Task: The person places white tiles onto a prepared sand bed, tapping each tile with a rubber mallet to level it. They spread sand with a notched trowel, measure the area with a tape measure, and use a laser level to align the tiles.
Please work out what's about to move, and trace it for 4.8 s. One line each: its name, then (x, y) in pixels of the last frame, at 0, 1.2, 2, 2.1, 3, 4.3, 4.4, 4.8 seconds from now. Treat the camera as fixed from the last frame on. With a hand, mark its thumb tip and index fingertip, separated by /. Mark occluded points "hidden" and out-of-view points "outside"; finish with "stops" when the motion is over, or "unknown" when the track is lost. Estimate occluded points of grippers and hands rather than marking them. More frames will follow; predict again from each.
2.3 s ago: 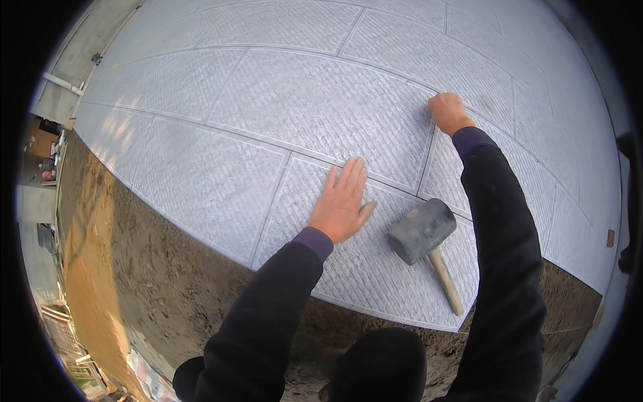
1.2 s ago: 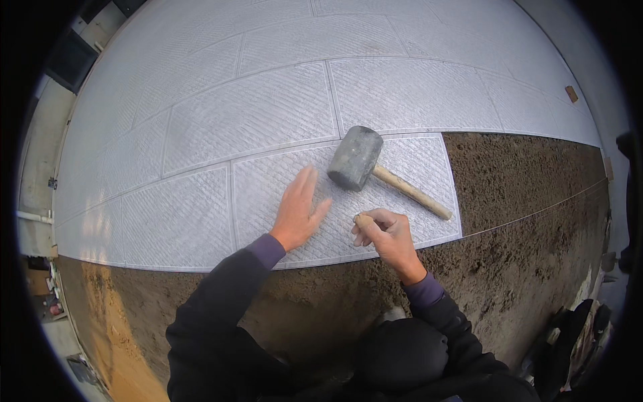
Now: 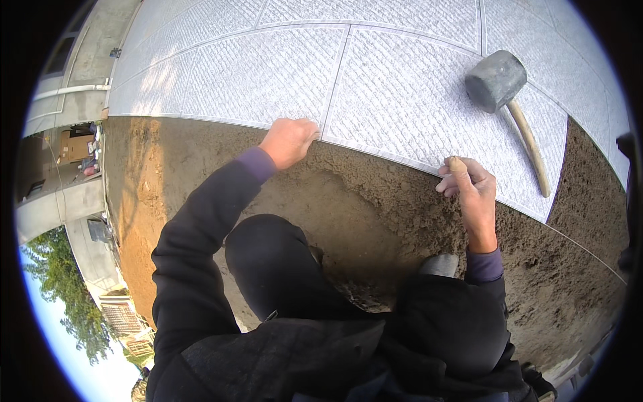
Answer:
rubber mallet with wooden handle: (502, 92) (502, 92) (501, 269) (500, 259) (491, 262) (504, 112) (501, 106) (493, 107)
left hand: (315, 137)/(312, 136) (310, 150)/(313, 146) (458, 127)/(467, 96) stops
right hand: (455, 161)/(445, 164) (508, 119)/(518, 125) (482, 281)/(470, 290) (482, 269)/(472, 279) (474, 274)/(470, 285) (509, 136)/(496, 161) (502, 129)/(492, 155) (495, 132)/(486, 156)

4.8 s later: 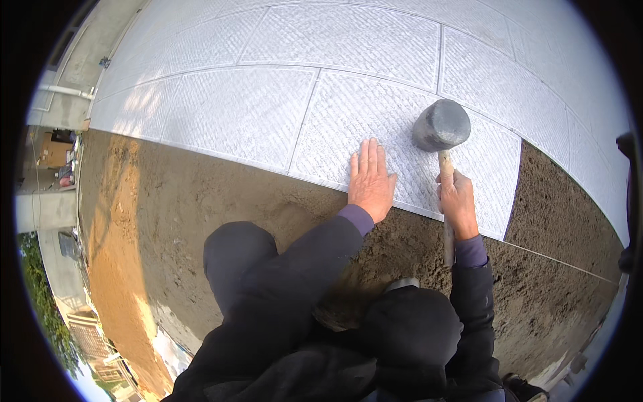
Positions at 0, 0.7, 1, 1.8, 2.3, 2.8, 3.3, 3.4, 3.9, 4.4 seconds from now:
rubber mallet with wooden handle: (443, 141) (467, 218) (468, 197) (480, 154) (477, 156) (467, 152) (463, 148) (464, 147) (466, 149) (423, 185)
left hand: (394, 175)/(376, 146) (449, 133)/(446, 99) (451, 133)/(447, 99) (445, 128)/(446, 102) (448, 129)/(447, 102) (419, 113)/(409, 86) (416, 118)/(407, 89) (376, 123)/(369, 90) (294, 152)/(258, 118) (285, 152)/(252, 117)
right hand: (446, 163)/(439, 186) (465, 242)/(460, 258) (466, 221)/(460, 239) (478, 180)/(468, 203) (476, 177)/(465, 201) (467, 176)/(459, 197) (464, 170)/(456, 191) (464, 170)/(456, 191) (467, 169)/(459, 188) (422, 217)/(422, 232)

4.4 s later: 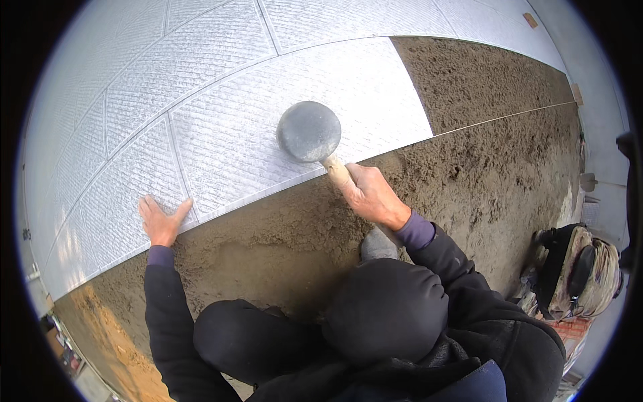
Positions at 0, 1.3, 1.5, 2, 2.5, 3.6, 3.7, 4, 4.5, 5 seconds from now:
rubber mallet with wooden handle: (318, 144) (382, 197) (343, 151) (280, 111) (260, 124) stops
left hand: (189, 204)/(146, 196) (272, 196)/(257, 152) (279, 220)/(253, 164) (293, 320)/(251, 278) (321, 353)/(317, 353) outside outside outside outside outside
right hand: (334, 173)/(348, 185) (393, 217)/(403, 222) (378, 179)/(398, 176) (314, 112)/(311, 97) (324, 298)/(333, 283) (103, 346)/(98, 332) (93, 359)/(94, 356) (96, 393)/(99, 393) (100, 364)/(99, 358) unknown

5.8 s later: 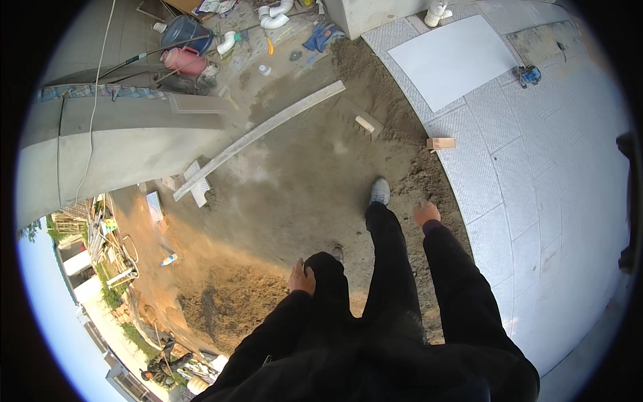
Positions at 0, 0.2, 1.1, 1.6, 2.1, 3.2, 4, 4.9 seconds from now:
notched trowel with pale handle: (363, 124) (363, 124) (314, 156) (327, 175) (381, 327) hidden outside outside
left hand: (308, 267)/(300, 259) (326, 238)/(318, 227) (374, 232)/(373, 225) (353, 227)/(353, 223) (244, 190)/(249, 182) (434, 368)/(433, 364) (422, 384)/(424, 380) (431, 399)/(430, 397)
right hand: (415, 206)/(419, 208) (390, 166)/(396, 163) (312, 162)/(317, 162) (338, 181)/(343, 179) (374, 336)/(375, 337) (305, 381)/(297, 380) outside outside

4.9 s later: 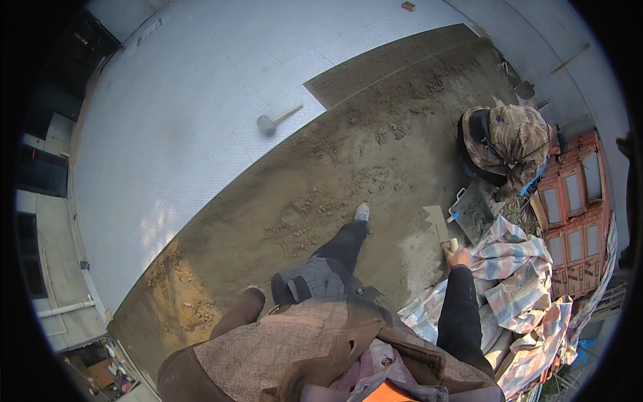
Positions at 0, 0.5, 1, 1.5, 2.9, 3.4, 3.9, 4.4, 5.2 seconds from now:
notched trowel with pale handle: (444, 241) (464, 133) (394, 46) (346, 51) (329, 69) (353, 59) (377, 51) (401, 44) (396, 44)
left hand: (264, 293)/(262, 296) (362, 160)/(362, 163) (404, 146)/(404, 147) (406, 69)/(405, 70) (397, 72)/(398, 75) (403, 76)/(404, 79) (411, 81)/(413, 85) (414, 83)/(416, 88) (413, 87)/(415, 91)
right hand: (445, 250)/(453, 251) (467, 136)/(476, 137) (400, 44)/(404, 41) (346, 47)/(351, 45) (328, 67)/(326, 63) (354, 56)/(354, 51) (380, 47)/(378, 43) (404, 41)/(402, 38) (399, 40)/(396, 38)

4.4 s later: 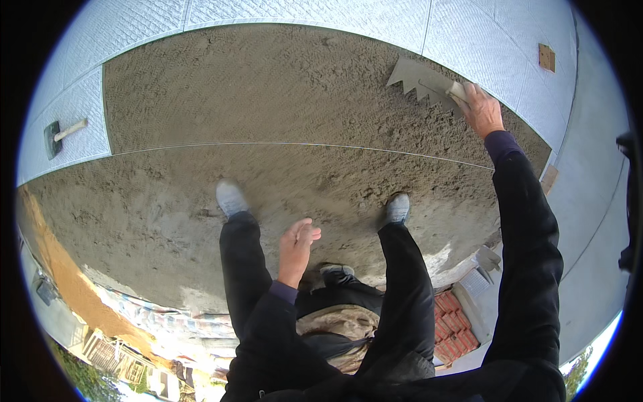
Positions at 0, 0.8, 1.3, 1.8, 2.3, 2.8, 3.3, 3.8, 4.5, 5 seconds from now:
notched trowel with pale handle: (442, 90) (434, 74) (481, 110) (465, 108) (460, 87) (498, 112) (530, 156) (515, 128) (526, 134) (534, 142)
left hand: (307, 225)/(311, 222) (304, 221)/(307, 218) (361, 331)/(356, 322) (401, 288)/(392, 280) (415, 286)/(407, 280) (423, 280)/(416, 277) (491, 266)/(487, 258) (489, 259)/(487, 252) stops
right hand: (455, 96)/(464, 87) (452, 77)/(454, 69) (491, 120)/(495, 111) (475, 113)/(482, 106) (469, 89)/(471, 82) (507, 113)/(508, 108) (534, 162)/(537, 159) (521, 131)/(522, 126) (531, 137)/(531, 133) (539, 145)/(539, 142)

